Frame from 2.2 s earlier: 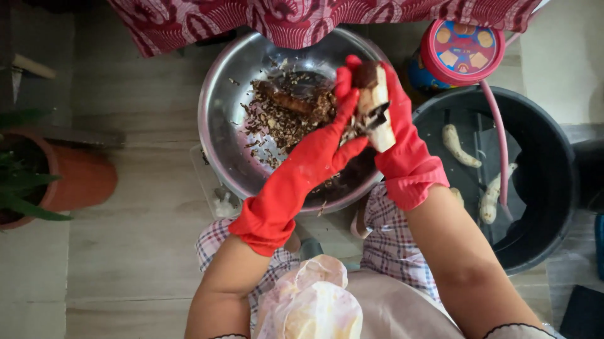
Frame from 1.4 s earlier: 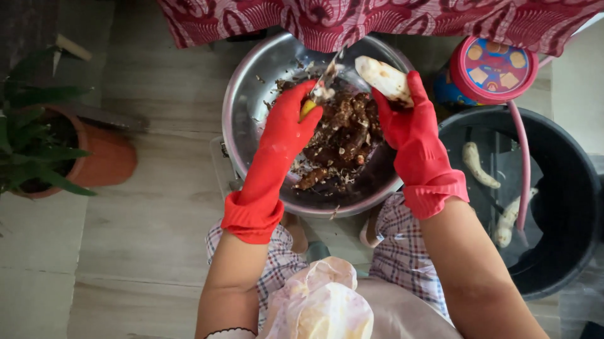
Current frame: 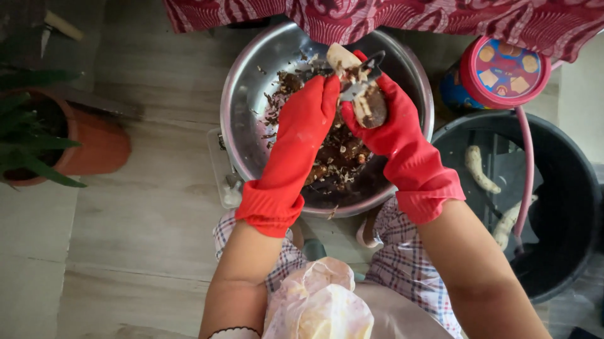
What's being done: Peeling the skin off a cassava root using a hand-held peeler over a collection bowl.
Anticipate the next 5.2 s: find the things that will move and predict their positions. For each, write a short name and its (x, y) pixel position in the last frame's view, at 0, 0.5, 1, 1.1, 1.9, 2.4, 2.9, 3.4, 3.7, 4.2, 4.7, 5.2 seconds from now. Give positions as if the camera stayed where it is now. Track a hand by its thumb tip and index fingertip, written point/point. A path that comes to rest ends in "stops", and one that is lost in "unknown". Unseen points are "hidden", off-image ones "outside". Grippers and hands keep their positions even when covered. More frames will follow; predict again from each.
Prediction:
partly peeled cassava root: (359, 85) (378, 82) (385, 76) (387, 77) (390, 76) (380, 78) (371, 85) (366, 89) (372, 85) (374, 82) (381, 79) (381, 83)
yellow-handled metal peeler: (345, 93) (376, 124) (354, 125) (356, 125) (356, 126) (355, 113) (352, 105) (364, 115) (368, 114) (365, 103) (367, 107) (378, 131)
left hand: (332, 83)/(319, 105) (368, 113)/(355, 127) (359, 117)/(373, 129) (360, 115)/(373, 130) (360, 116)/(383, 125) (356, 113)/(350, 121) (345, 102)/(352, 107) (360, 108)/(351, 111) (367, 105)/(361, 113) (357, 98)/(349, 116) (362, 101)/(364, 116) (374, 128)/(360, 138)
right hand: (348, 106)/(355, 59) (394, 75)/(383, 56) (406, 64)/(368, 64) (407, 64)/(369, 73) (409, 63)/(373, 74) (402, 67)/(364, 68) (381, 87)/(381, 70) (373, 106)/(372, 66) (389, 73)/(373, 69) (392, 72)/(372, 71) (404, 75)/(371, 69) (383, 82)/(376, 69)

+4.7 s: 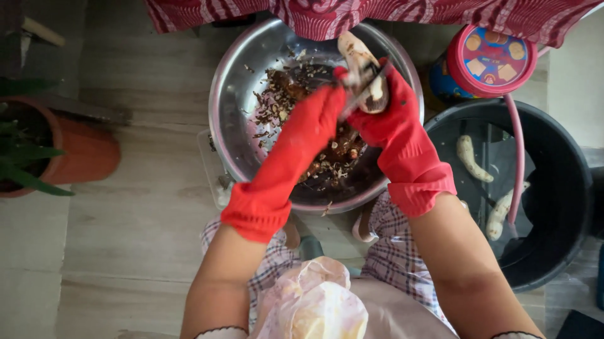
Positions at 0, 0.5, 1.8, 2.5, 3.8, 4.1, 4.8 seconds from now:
partly peeled cassava root: (364, 73) (365, 77) (374, 84) (360, 80) (368, 81) (368, 79) (363, 82)
yellow-handled metal peeler: (350, 102) (363, 125) (365, 132) (358, 104) (367, 129) (362, 110) (345, 88)
left hand: (343, 96)/(348, 110) (359, 122)/(346, 133) (358, 126)/(346, 137) (347, 97)/(345, 107) (365, 124)/(352, 135) (353, 104)/(346, 113) (338, 88)/(343, 108)
right hand: (386, 68)/(354, 63) (366, 76)/(359, 63) (353, 111)/(366, 66) (380, 74)/(360, 51) (389, 71)/(372, 61) (386, 70)/(353, 64) (358, 97)/(363, 68)

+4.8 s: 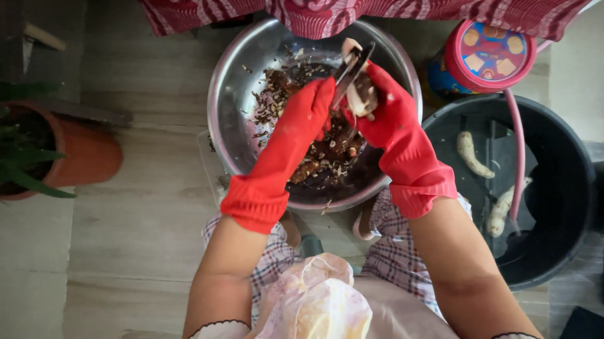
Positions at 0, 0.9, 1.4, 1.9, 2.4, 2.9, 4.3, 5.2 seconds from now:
yellow-handled metal peeler: (340, 85) (335, 84) (348, 110) (353, 117) (333, 82) (346, 111) (361, 129) (345, 115)
left hand: (332, 85)/(338, 105) (325, 82)/(326, 97) (336, 108)/(331, 118) (349, 120)/(339, 126) (322, 80)/(328, 87) (336, 113)/(330, 125) (349, 122)/(342, 137) (335, 115)/(331, 125)
right hand: (354, 94)/(358, 65) (339, 107)/(365, 63) (375, 68)/(348, 55) (379, 69)/(357, 64) (357, 75)/(357, 61) (372, 64)/(361, 53) (378, 65)/(349, 64) (367, 65)/(352, 65)

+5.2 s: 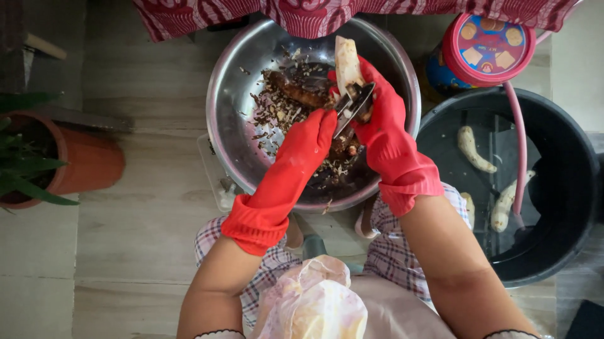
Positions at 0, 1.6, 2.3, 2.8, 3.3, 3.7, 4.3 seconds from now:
partly peeled cassava root: (352, 77) (354, 75) (351, 78) (351, 78) (341, 83) (361, 69) (363, 70)
yellow-handled metal peeler: (342, 115) (345, 111) (341, 115) (348, 111) (331, 88) (356, 134) (362, 133)
left hand: (331, 115)/(328, 125) (333, 110)/(331, 113) (332, 108)/(334, 125) (340, 105)/(336, 114) (321, 86)/(321, 103) (347, 123)/(344, 137) (352, 126)/(345, 141)
right hand: (361, 64)/(347, 64) (365, 61)/(337, 62) (367, 47)/(357, 47) (363, 67)/(341, 71) (345, 86)/(346, 65) (385, 78)/(368, 59) (380, 69)/(366, 53)

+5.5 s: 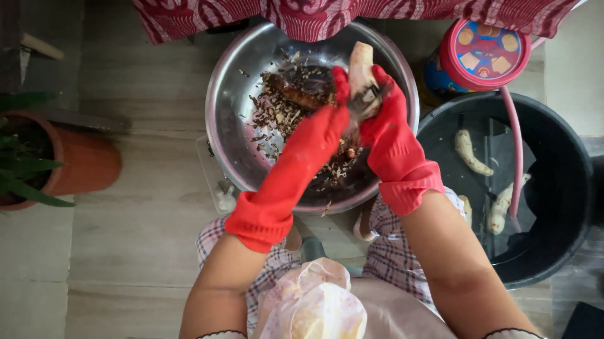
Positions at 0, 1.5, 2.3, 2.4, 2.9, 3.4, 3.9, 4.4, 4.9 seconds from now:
partly peeled cassava root: (362, 80) (364, 81) (367, 85) (369, 83) (367, 84) (369, 79) (363, 68) (362, 73) (349, 94)
yellow-handled metal peeler: (353, 113) (355, 104) (357, 123) (362, 117) (360, 109) (360, 113) (312, 84) (323, 83) (326, 75)
left hand: (344, 107)/(343, 128) (348, 98)/(346, 111) (349, 120)/(341, 130) (351, 116)/(342, 129) (350, 108)/(345, 109) (354, 114)/(341, 124) (319, 96)/(304, 86) (325, 99)/(313, 106) (315, 78)/(308, 98)
right hand: (380, 70)/(364, 64) (395, 80)/(375, 68) (378, 71)/(351, 68) (376, 69)/(351, 68) (378, 71)/(367, 75) (388, 68)/(376, 60) (367, 66)/(359, 56) (356, 101)/(371, 56) (360, 74)/(342, 73)

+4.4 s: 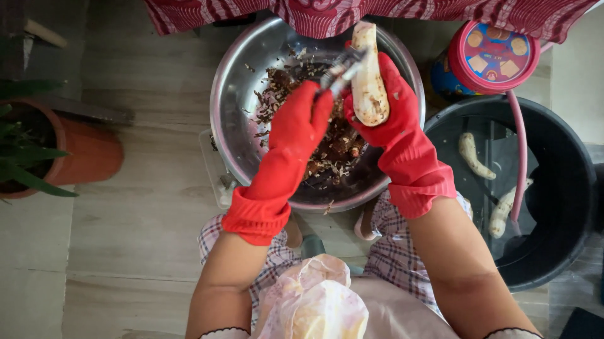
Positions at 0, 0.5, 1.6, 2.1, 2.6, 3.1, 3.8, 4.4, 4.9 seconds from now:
partly peeled cassava root: (368, 74) (355, 95) (355, 82) (362, 85) (366, 81) (360, 89) (346, 99) (350, 92) (353, 98)
yellow-handled metal peeler: (330, 83) (334, 74) (342, 95) (355, 117) (354, 111) (359, 112) (317, 72) (347, 121) (332, 88)
left hand: (331, 99)/(319, 105) (323, 77)/(315, 97) (333, 95)/(326, 120) (345, 112)/(336, 128) (349, 109)/(342, 132) (352, 105)/(342, 120) (305, 73)/(300, 92) (334, 109)/(335, 134) (320, 84)/(318, 92)
right hand: (361, 101)/(378, 58) (367, 75)/(349, 73) (352, 95)/(361, 65) (372, 85)/(362, 60) (381, 66)/(348, 70) (365, 91)/(366, 66) (357, 75)/(341, 66) (366, 80)/(352, 66) (359, 80)/(342, 88)

